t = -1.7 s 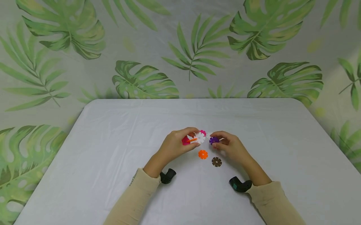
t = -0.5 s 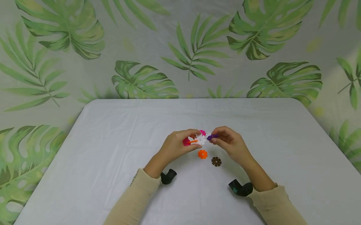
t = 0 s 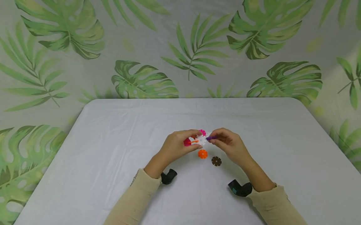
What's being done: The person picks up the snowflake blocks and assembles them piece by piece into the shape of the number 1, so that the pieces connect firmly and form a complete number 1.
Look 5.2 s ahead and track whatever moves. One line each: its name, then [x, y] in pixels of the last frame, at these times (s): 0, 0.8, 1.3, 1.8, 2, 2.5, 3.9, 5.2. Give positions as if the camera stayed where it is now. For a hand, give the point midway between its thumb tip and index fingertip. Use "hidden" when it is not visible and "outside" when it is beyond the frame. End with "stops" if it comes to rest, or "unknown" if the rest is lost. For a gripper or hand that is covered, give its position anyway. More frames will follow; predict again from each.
purple snowflake block: [210, 138] [211, 139] [210, 141] [210, 141] [210, 142] [209, 143] [207, 140] [201, 138]

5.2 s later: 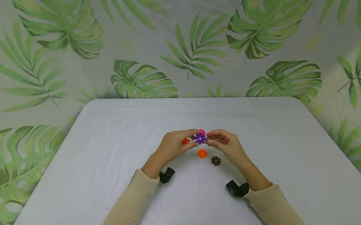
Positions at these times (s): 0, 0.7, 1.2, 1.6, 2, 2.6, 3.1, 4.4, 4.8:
multicolored snowflake block chain: [187, 141] [184, 139] [183, 139] [182, 138] [181, 138] [180, 137] [181, 139] [185, 143] [185, 142]
purple snowflake block: [200, 138] [196, 136] [196, 135] [195, 135] [194, 134] [193, 133] [194, 137] [198, 141] [198, 141]
orange snowflake block: [202, 153] [202, 153] [202, 154] [205, 153] [205, 151] [208, 143] [209, 139] stops
left hand: [202, 139] [199, 137] [198, 136] [198, 136] [197, 135] [196, 134] [197, 138] [201, 142] [201, 142]
right hand: [209, 139] [205, 147] [203, 151] [204, 151] [205, 149] [210, 142] [212, 138] [210, 141] [211, 141]

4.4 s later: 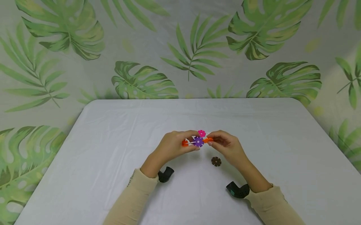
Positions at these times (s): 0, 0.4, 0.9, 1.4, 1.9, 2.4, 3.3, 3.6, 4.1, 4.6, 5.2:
purple snowflake block: [198, 142] [198, 141] [198, 142] [198, 143] [198, 143] [198, 144] [196, 144] [195, 144] [192, 144] stops
orange snowflake block: [208, 140] [208, 139] [208, 141] [208, 141] [208, 142] [206, 141] [204, 141] [204, 142] [201, 143] [199, 141] [199, 141]
right hand: [210, 141] [211, 141] [211, 142] [211, 142] [210, 143] [210, 143] [208, 141] [209, 142] [208, 141] [216, 144] [216, 157]

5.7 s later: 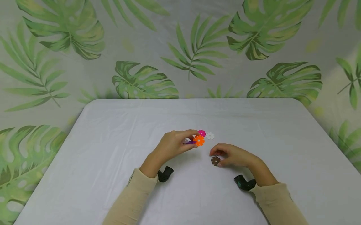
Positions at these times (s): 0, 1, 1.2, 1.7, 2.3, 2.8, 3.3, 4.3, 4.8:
brown snowflake block: [216, 161] [216, 143] [216, 142] [215, 137] [210, 139] [210, 140] stops
right hand: [216, 159] [217, 143] [217, 141] [216, 137] [214, 139] [213, 141] [214, 141] [212, 144] [212, 143]

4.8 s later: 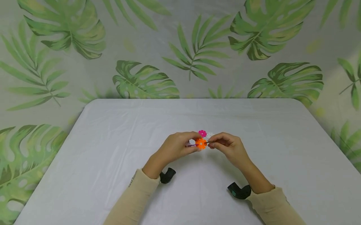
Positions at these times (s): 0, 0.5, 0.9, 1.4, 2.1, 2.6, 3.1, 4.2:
multicolored snowflake block chain: [191, 142] [191, 143] [189, 146] [189, 146] [189, 144] [188, 144] [190, 143] [183, 138]
purple snowflake block: [192, 146] [191, 146] [192, 146] [192, 145] [192, 143] [190, 144] [190, 146] [182, 139]
orange snowflake block: [201, 144] [200, 145] [200, 145] [200, 146] [201, 143] [199, 143] [197, 145] [189, 140]
brown snowflake block: [209, 142] [208, 143] [207, 143] [207, 143] [207, 141] [206, 142] [204, 144] [197, 137]
left hand: [203, 145] [204, 146] [204, 146] [204, 146] [206, 143] [205, 143] [205, 145] [198, 138]
right hand: [213, 143] [212, 144] [211, 143] [210, 144] [211, 142] [211, 140] [210, 142] [216, 130]

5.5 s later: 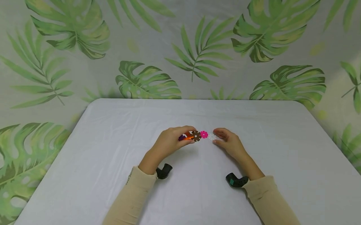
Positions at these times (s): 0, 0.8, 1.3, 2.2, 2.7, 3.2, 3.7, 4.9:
right hand: [215, 135] [216, 137] [216, 135] [217, 131] [214, 133] [210, 137] [211, 137] [210, 141]

